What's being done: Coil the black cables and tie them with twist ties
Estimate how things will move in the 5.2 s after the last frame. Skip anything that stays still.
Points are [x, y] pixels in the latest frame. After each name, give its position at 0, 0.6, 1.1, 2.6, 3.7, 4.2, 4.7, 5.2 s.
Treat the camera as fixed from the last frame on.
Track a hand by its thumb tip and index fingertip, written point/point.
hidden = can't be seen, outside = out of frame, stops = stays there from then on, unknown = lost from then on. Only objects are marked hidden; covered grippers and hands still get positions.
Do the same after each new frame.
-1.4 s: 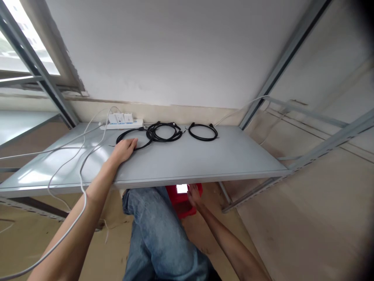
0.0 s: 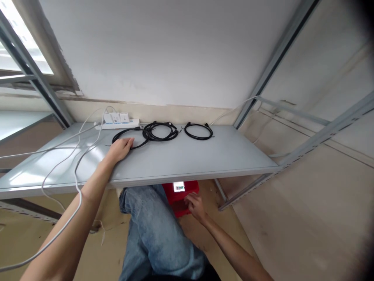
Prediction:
left hand: [134, 139]/[131, 148] [135, 139]/[135, 141] [164, 144]/[167, 138] [157, 144]/[159, 143] [155, 144]/[160, 135] [140, 133]/[140, 131] [141, 150]/[141, 147] [141, 152]/[145, 147]
right hand: [190, 202]/[183, 202] [183, 138]/[176, 140] [172, 135]/[165, 130] [171, 139]/[163, 132] [170, 142]/[165, 139] [179, 135]/[172, 133] [179, 138]/[171, 129] [177, 198]/[172, 203]

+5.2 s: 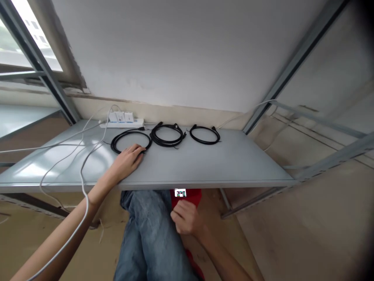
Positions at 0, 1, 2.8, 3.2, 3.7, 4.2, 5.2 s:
left hand: [143, 155]/[147, 149] [141, 155]/[147, 148] [141, 155]/[146, 150] [141, 156]/[146, 150] [144, 152]/[147, 146] [158, 144]/[166, 140] [160, 145]/[163, 141]

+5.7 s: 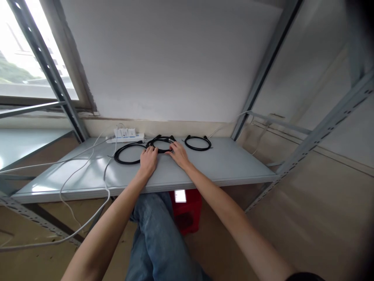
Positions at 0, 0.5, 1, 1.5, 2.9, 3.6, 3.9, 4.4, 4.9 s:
left hand: [155, 153]/[158, 152] [169, 149]/[171, 147] [170, 150]/[171, 151] [170, 150]/[171, 150] [169, 153]/[171, 150] [169, 154]/[170, 152] [168, 155]/[169, 153] [169, 154]/[171, 150] [169, 152]/[171, 150]
right hand: [166, 150]/[169, 151] [173, 145]/[174, 148] [172, 146]/[172, 153] [172, 147]/[172, 153] [169, 149]/[174, 156] [168, 152]/[171, 158] [168, 153]/[171, 158] [171, 151]/[172, 155] [171, 151]/[172, 153]

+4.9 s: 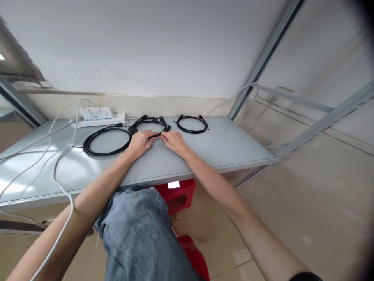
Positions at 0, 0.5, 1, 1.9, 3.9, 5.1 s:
black twist tie: [160, 135] [159, 134] [158, 133] [159, 138] [155, 134] [152, 137]

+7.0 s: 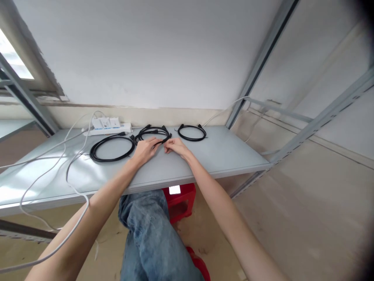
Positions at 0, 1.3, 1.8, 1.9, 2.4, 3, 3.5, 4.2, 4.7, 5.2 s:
thick black cable coil: [154, 135] [152, 127] [147, 122] [149, 124] [151, 128] [155, 132] stops
black twist tie: [164, 145] [213, 141] stops
left hand: [160, 144]/[162, 141] [157, 142]/[150, 147] [125, 119]/[127, 128] [128, 121]/[130, 129] [134, 121]/[139, 126] [165, 137]/[162, 147] [163, 142]/[164, 143] stops
right hand: [161, 145]/[164, 148] [224, 142]/[225, 138] [180, 131]/[180, 128] [169, 126]/[165, 129] [161, 132]/[164, 141] [166, 132]/[171, 142] [168, 137]/[171, 142] [168, 137]/[169, 142] [166, 137]/[168, 140] unknown

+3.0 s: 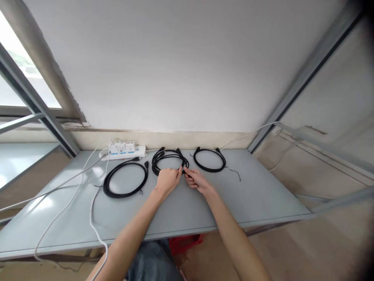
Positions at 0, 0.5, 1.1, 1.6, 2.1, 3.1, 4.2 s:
black twist tie: [185, 173] [186, 174] [185, 172] [183, 171] [184, 171] [187, 172] [233, 171]
left hand: [181, 169]/[177, 179] [178, 175]/[179, 174] [178, 173]/[177, 174] [178, 173]/[177, 174] [178, 174]/[177, 175] [177, 175]/[177, 175] [181, 177]/[175, 178]

